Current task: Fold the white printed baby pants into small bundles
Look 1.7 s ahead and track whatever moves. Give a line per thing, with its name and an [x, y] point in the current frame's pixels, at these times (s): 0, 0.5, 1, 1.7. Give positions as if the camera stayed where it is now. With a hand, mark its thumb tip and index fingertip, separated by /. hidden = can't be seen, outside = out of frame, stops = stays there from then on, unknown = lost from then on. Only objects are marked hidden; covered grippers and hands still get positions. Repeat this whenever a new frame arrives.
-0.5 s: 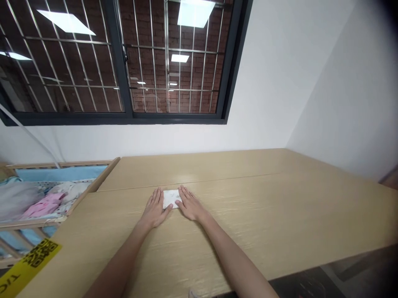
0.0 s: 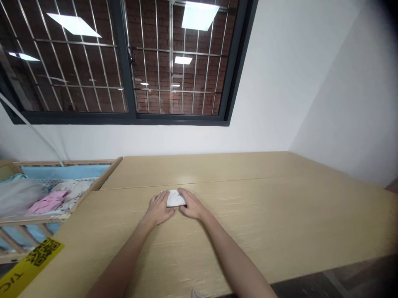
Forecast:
white printed baby pants: [175, 198] [176, 199] [175, 208] [173, 207]
left hand: [174, 207]/[171, 193] [168, 200]/[168, 193] [172, 212]/[167, 208] [190, 231]/[181, 218]
right hand: [182, 207]/[178, 189] [182, 190]/[188, 180] [176, 191]/[179, 184] [168, 210]/[164, 200]

